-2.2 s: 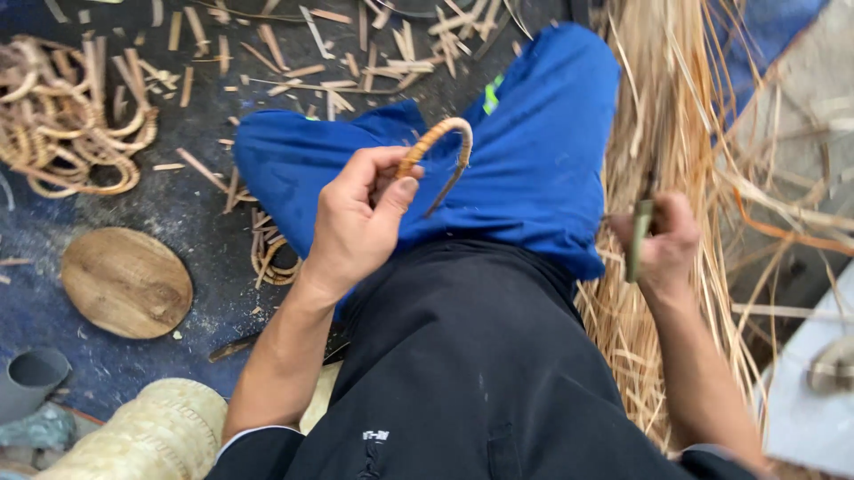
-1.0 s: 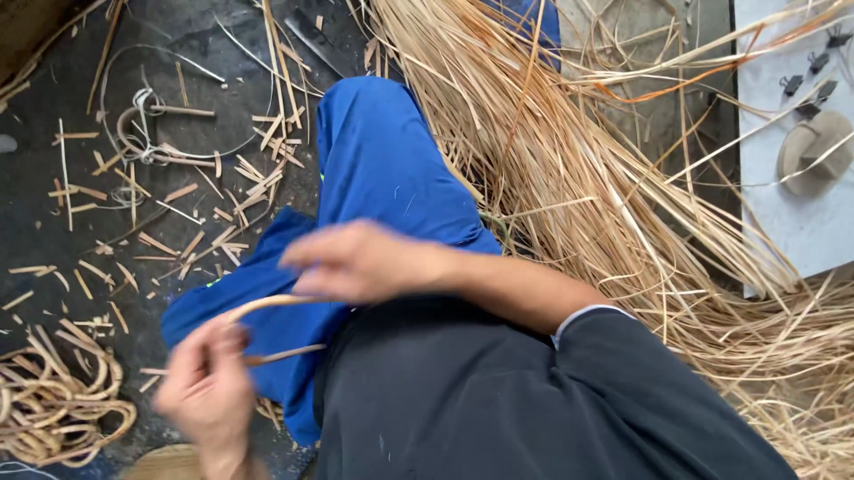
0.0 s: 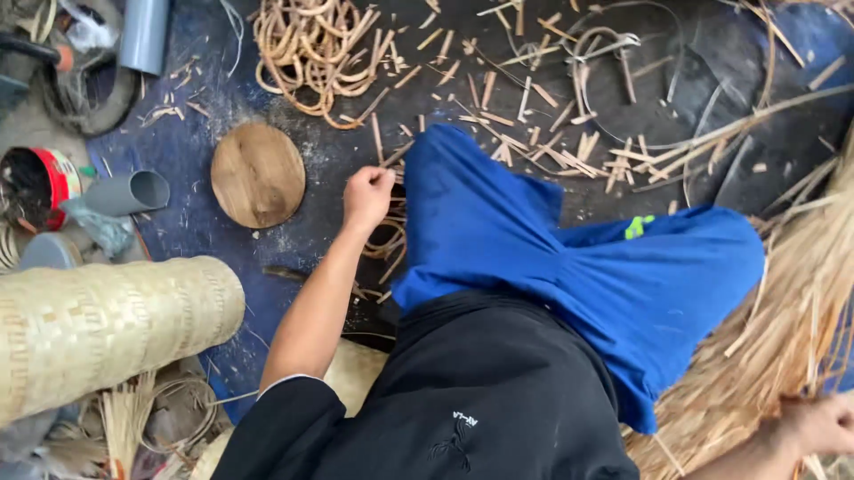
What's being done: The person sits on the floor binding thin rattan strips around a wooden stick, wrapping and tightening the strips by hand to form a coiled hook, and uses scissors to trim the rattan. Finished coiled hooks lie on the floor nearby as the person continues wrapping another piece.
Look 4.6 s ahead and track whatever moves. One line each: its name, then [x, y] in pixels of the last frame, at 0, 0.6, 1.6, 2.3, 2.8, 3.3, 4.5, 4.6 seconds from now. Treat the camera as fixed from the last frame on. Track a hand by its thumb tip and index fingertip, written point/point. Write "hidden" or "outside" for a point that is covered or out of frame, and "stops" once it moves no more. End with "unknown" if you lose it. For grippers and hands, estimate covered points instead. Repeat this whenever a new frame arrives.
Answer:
rattan-wrapped U-shaped hook: [347, 123] [347, 123] [339, 125] [303, 166] hidden hidden [342, 112] [342, 112]
long thin orange rattan strip: [809, 387] [711, 329] [702, 315] [690, 271] [601, 267] [535, 284] [553, 318] [573, 326]
left hand: [397, 173]/[393, 175] [334, 145]/[328, 149] [324, 117]/[325, 111] [296, 176]/[305, 162] [512, 266]/[531, 253] unknown
right hand: [830, 403]/[829, 402] [705, 332]/[703, 341] [678, 330]/[678, 341] [671, 288]/[672, 292] [551, 332]/[557, 323] [696, 442]/[703, 436] [589, 389]/[597, 383] [573, 352]/[584, 338]

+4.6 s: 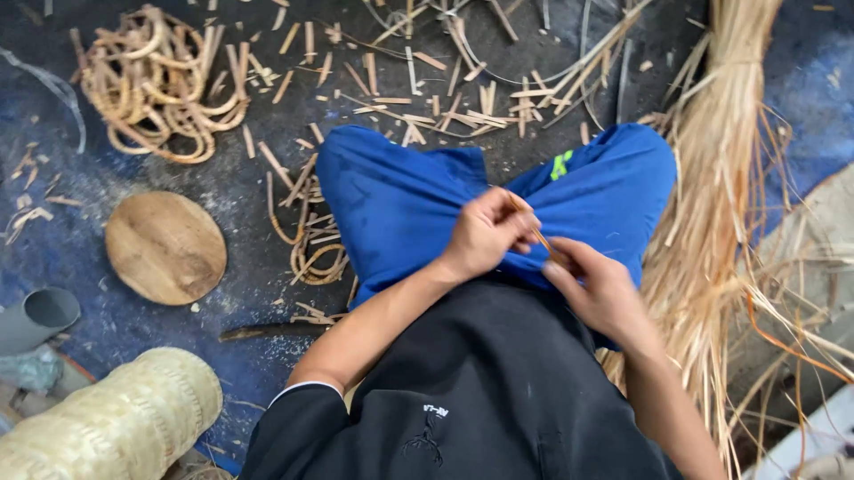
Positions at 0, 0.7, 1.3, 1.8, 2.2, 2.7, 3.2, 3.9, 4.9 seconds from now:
long thin orange rattan strip: [542, 241] [575, 238] [575, 242] [536, 118] [614, 143] [604, 178] [591, 197] [546, 218] [542, 265]
bare bent wooden stick: [460, 24] [460, 24] [444, 60] [486, 127] [516, 165] [514, 212] [513, 234] [489, 250] [464, 273]
looped white wire tie: [465, 19] [465, 19] [453, 72] [487, 177] [510, 203] [442, 133] stops
left hand: [520, 208]/[517, 205] [437, 83]/[424, 68] [427, 71]/[424, 59] [484, 130]/[495, 109] [491, 191]/[498, 177] [547, 247]/[565, 224] [528, 246]/[544, 228] [534, 231]/[554, 201] [517, 273]/[523, 252]
right hand: [551, 265]/[554, 249] [583, 258]/[584, 261] [582, 264]/[582, 267] [553, 161]/[557, 138] [605, 180]/[598, 186] [609, 212]/[603, 217] [609, 231]/[606, 228] [560, 243]/[571, 234] [565, 279]/[566, 265]

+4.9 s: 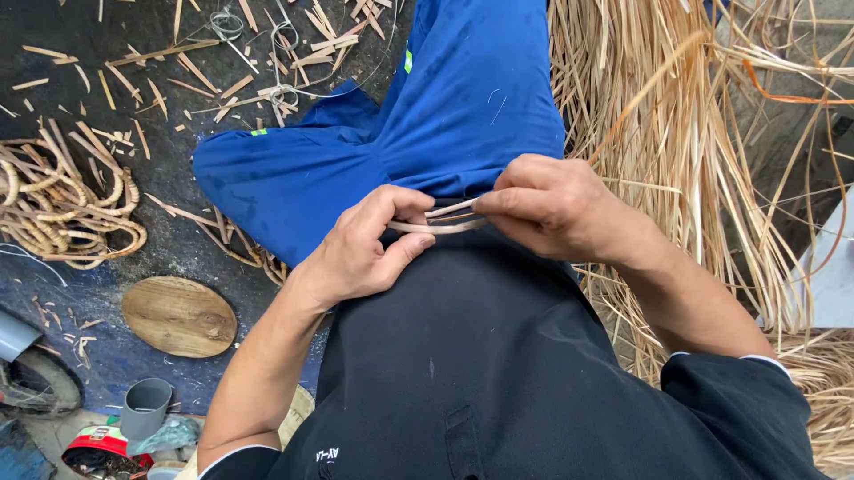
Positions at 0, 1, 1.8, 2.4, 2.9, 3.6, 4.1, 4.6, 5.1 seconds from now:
long thin orange rattan strip: [454, 216] [383, 42] [278, 122] [416, 121] [302, 94] outside [621, 74] [440, 194] [442, 193]
bare bent wooden stick: [416, 225] [304, 160] [299, 160] [295, 160] [207, 182] [417, 192] [403, 190] [405, 191] [414, 182]
left hand: [429, 238]/[425, 213] [292, 176]/[265, 158] unknown
right hand: [489, 216]/[479, 204] [586, 106]/[585, 106] [798, 134]/[810, 121] [611, 124]/[605, 103] [769, 111]/[766, 108] [792, 76]/[819, 43] [475, 168]/[464, 151] [472, 195]/[461, 183] [469, 196]/[457, 187]

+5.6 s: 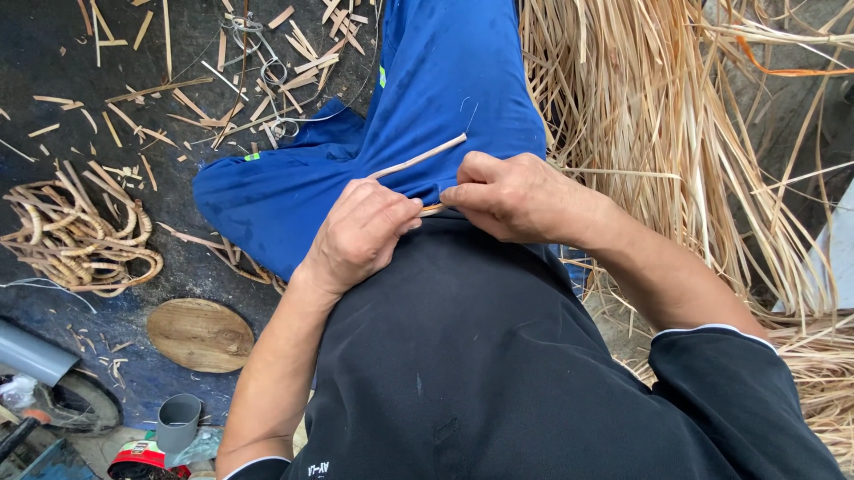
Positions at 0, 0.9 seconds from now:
long thin orange rattan strip: [431, 209] [446, 192]
left hand: [419, 222]/[417, 206] [412, 220]/[398, 219]

